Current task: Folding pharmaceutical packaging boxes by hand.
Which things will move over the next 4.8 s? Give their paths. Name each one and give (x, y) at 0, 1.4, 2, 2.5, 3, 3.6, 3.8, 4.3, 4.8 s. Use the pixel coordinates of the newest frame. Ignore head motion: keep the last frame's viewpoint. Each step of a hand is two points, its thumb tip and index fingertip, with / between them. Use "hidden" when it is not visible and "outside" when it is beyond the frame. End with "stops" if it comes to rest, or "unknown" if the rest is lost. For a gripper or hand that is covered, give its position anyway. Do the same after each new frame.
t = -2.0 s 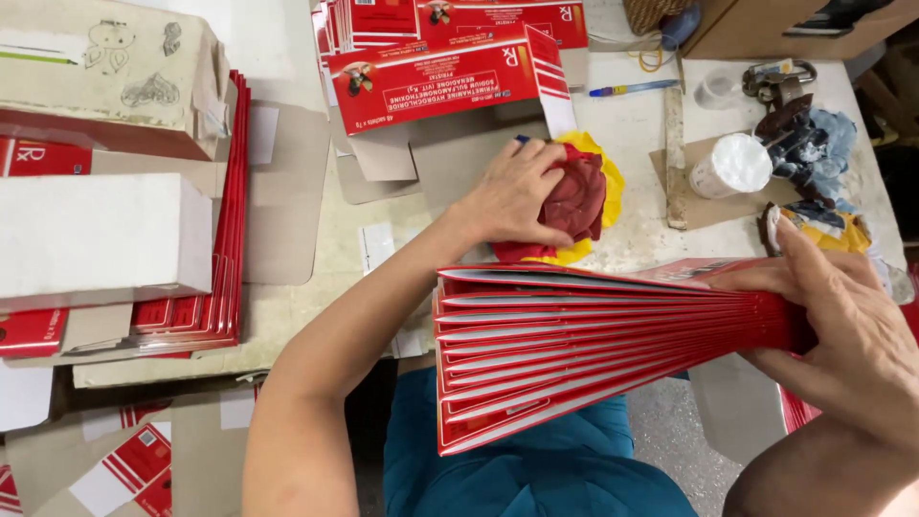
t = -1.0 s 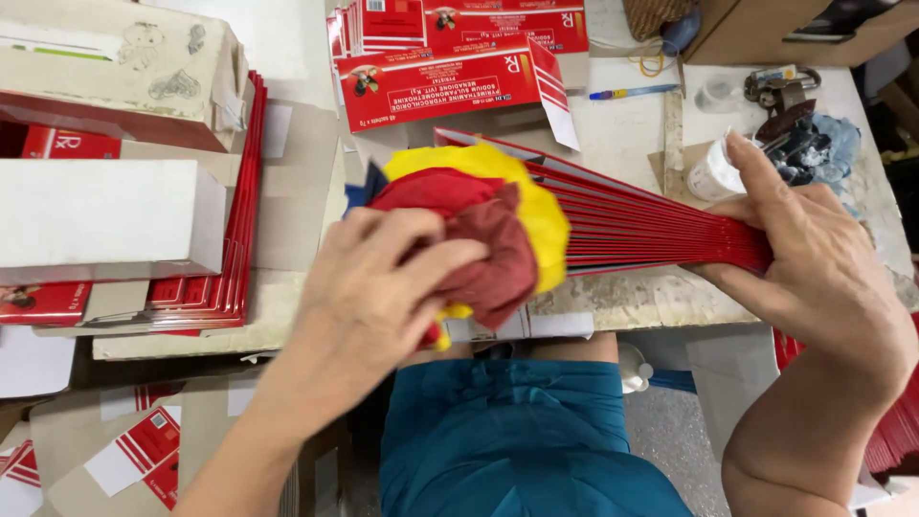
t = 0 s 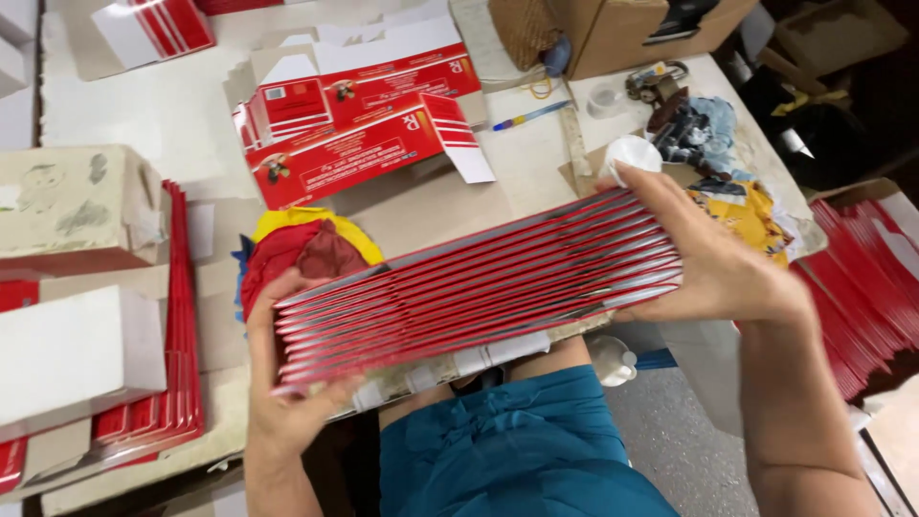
bundle of folded red cartons: (481, 287) (300, 224) outside outside outside outside outside outside (63, 336)
cream box with doodles: (75, 210) (75, 210) (75, 210) (128, 222) (103, 142) (36, 119) (36, 119) (36, 119) (88, 97)
plain white box: (79, 356) (79, 356) (79, 356) (79, 356) (79, 356) (162, 344) (176, 332) (161, 150) (19, 137)
left hand: (379, 384)/(300, 281) outside outside outside outside outside outside outside/(3, 456) (14, 453)/(39, 419)
right hand: (620, 324)/(620, 169) (365, 248)/(302, 111) outside (81, 269)/outside (96, 122)/(88, 52) (130, 401)/(27, 302) (110, 405)/(17, 329) (129, 195)/(111, 118) (17, 179)/outside

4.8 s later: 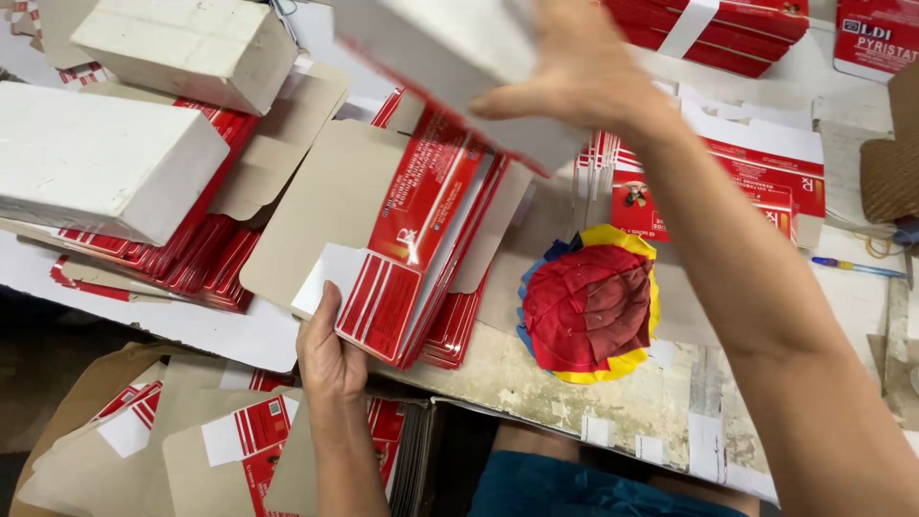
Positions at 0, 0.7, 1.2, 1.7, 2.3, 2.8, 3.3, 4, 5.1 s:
bundle of folded red cartons: (388, 223) (381, 234) (384, 228) (375, 257) (327, 300) stops
round red, yellow and blue rag: (589, 304) (589, 304) (589, 304) (589, 304) (589, 304) (597, 319) (559, 337) outside outside
cream box with doodles: (506, 63) (499, 55) hidden hidden (363, 218) (354, 235) stops
plain white box: (459, 72) (427, 131) stops
red printed carton blank: (747, 230) (747, 230) (747, 230) (747, 230) (747, 230) (747, 230) (747, 230) (694, 257) (722, 429)
left hand: (322, 287)/(336, 270) (304, 292)/(334, 273) (302, 285)/(336, 267) (309, 282)/(336, 261) (331, 325)/(290, 311) (319, 329)/(270, 318) (579, 314)/(575, 268) (613, 202)/(596, 190) (674, 383)/(699, 347)
right hand: (491, 110)/(509, 7) (511, 91)/outside unknown

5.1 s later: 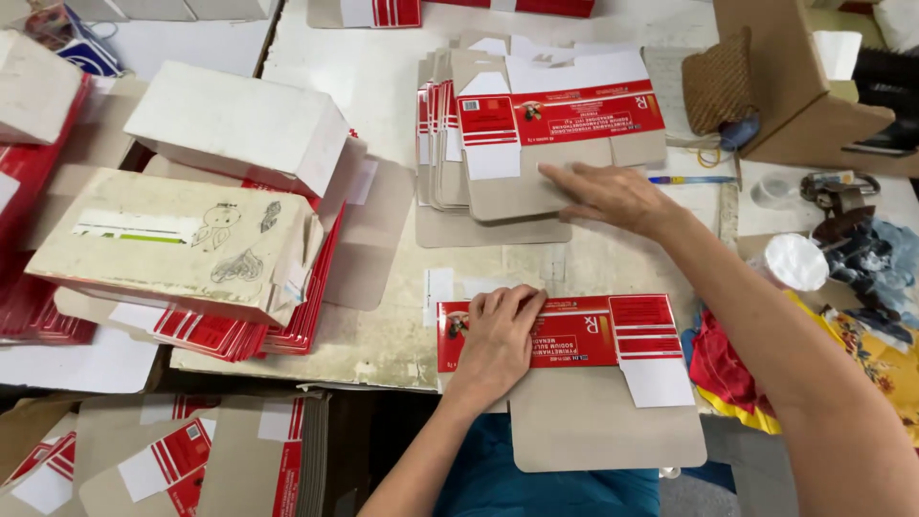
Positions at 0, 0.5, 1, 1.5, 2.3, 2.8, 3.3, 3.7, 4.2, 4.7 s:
red printed carton blank: (572, 359) (566, 356) (576, 397) (673, 373) stops
red printed carton blank: (557, 126) (555, 140) (547, 258) (542, 361) (549, 347) (530, 344) (546, 345) stops
left hand: (526, 328)/(540, 290) (522, 328)/(536, 292) (516, 325)/(527, 288) (478, 307)/(474, 274) (442, 285)/(467, 267) (431, 299)/(431, 283) (450, 324)/(402, 266) (502, 348)/(460, 291) stops
right hand: (566, 211)/(548, 158) (543, 237)/(535, 150) (570, 341)/(514, 295) (677, 300)/(739, 240) (643, 287)/(676, 238) (598, 290)/(642, 235) (620, 312)/(667, 244) (692, 291)/(707, 247) (707, 286)/(701, 260) (686, 297)/(660, 279)

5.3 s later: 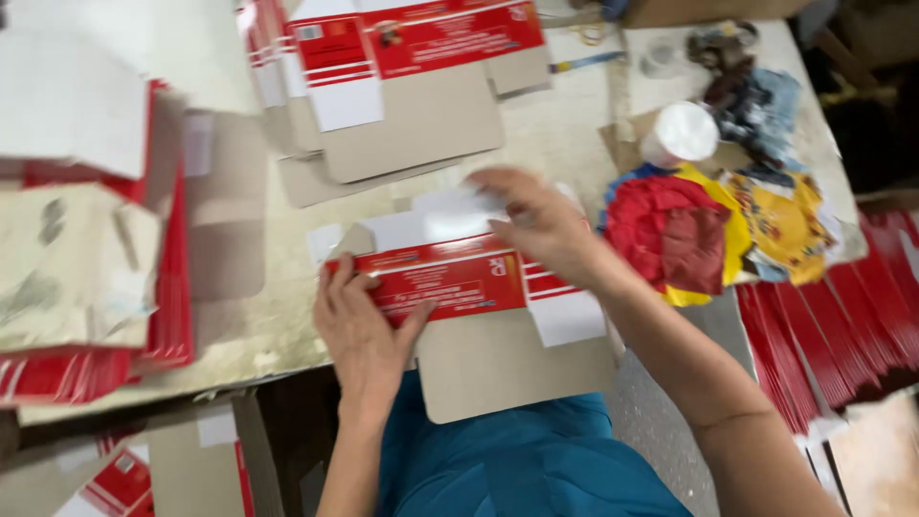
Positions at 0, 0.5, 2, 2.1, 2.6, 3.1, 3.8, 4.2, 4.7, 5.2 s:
red printed carton blank: (467, 287) (463, 292) (490, 315) (494, 314) (451, 300) (453, 292) (496, 391) stops
red printed carton blank: (416, 57) (416, 57) (416, 57) (416, 57) (416, 57) (417, 54) (454, 290) (557, 287) (450, 322) (447, 309)
left hand: (428, 304)/(363, 275) (435, 306)/(373, 288) (493, 279)/(473, 278) (491, 277)/(471, 269) (407, 247)/(397, 254) (460, 249)/(445, 206) (416, 263)/(405, 228) (379, 256)/(356, 212) (326, 294)/(352, 245) (354, 293)/(259, 247)
right hand: (501, 223)/(484, 178) (403, 238)/(358, 238) (453, 254)/(386, 175) (477, 251)/(427, 163) (513, 216)/(530, 157) (431, 176)/(395, 74) (569, 227)/(631, 133) (710, 186)/(796, 65) (527, 236)/(554, 160) (491, 240)/(517, 172)

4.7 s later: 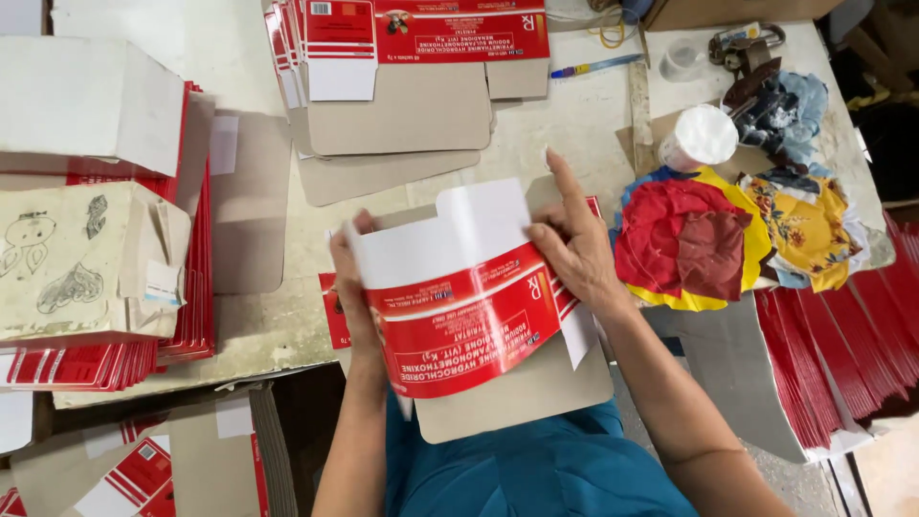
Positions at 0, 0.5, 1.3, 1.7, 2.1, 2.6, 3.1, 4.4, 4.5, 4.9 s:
red printed carton blank: (459, 309) (459, 296) (468, 291) (497, 279) (497, 279) (498, 283) (493, 286) (502, 317) (509, 326) (513, 330)
left hand: (339, 277)/(366, 232) (366, 278)/(276, 230) (364, 275)/(336, 225) (434, 298)/(368, 242) (436, 300)/(377, 248) (435, 300)/(376, 251) (435, 296)/(381, 264) (508, 300)/(486, 300) (525, 309)/(502, 312) (522, 291)/(501, 278)
right hand: (538, 227)/(567, 152) (502, 231)/(530, 163) (516, 221)/(537, 158) (546, 218)/(591, 142) (717, 172)/(709, 132) (619, 202)/(588, 182) (516, 207)/(495, 192) (511, 271)/(485, 163) (499, 266)/(456, 158) (525, 260)/(473, 174)

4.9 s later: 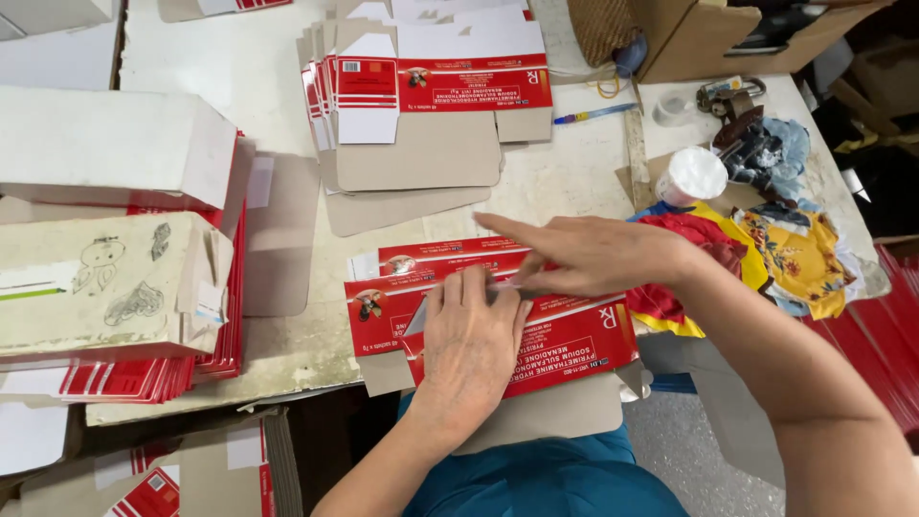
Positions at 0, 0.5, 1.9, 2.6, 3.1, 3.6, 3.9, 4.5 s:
round red, yellow and blue rag: (704, 256) (704, 256) (599, 276) (714, 245) stops
red printed carton blank: (520, 337) (502, 328) (497, 325) (497, 303) (497, 300) (493, 298) (589, 362) (589, 362)
red printed carton blank: (438, 93) (438, 93) (438, 93) (438, 93) (438, 93) (438, 86) (481, 293) (597, 290)
left hand: (527, 302)/(508, 291) (483, 294)/(467, 299) (497, 326)/(474, 281) (504, 300)/(487, 238) (501, 288)/(483, 232) (502, 287)/(481, 231) (468, 272)/(443, 233) (405, 269)/(390, 229)
right hand: (531, 277)/(481, 200) (593, 211)/(584, 166) (575, 271)/(553, 213) (624, 250)/(636, 185) (472, 194)/(481, 104) (491, 164)/(440, 121) (575, 271)/(590, 194) (751, 215)/(831, 133)

